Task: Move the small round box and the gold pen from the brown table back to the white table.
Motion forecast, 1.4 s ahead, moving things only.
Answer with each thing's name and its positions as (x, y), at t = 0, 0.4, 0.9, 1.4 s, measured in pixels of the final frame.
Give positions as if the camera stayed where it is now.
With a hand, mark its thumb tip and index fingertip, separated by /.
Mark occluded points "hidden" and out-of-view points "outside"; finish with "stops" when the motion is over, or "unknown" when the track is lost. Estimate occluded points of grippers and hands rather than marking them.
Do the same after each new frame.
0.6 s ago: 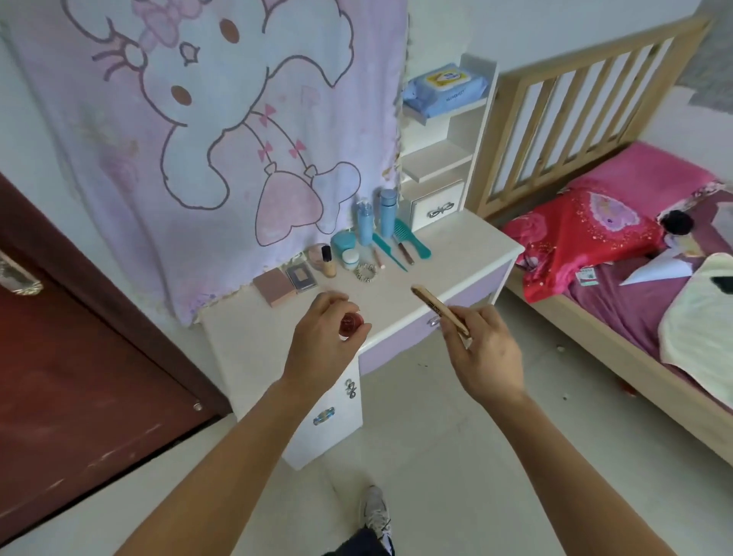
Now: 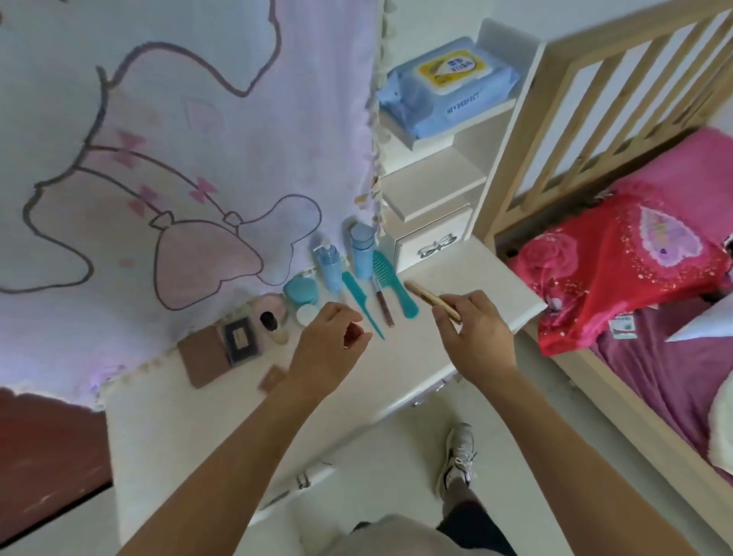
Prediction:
small round red box: (353, 334) (370, 321) (366, 332) (362, 342)
gold pen: (432, 300) (415, 276) (401, 304) (390, 309)
left hand: (368, 333)/(357, 319) (381, 316)/(371, 310) (373, 342)/(368, 337) (372, 369)/(358, 349)
right hand: (438, 308)/(441, 302) (420, 274)/(421, 276) (405, 311)/(410, 303) (399, 325)/(401, 318)

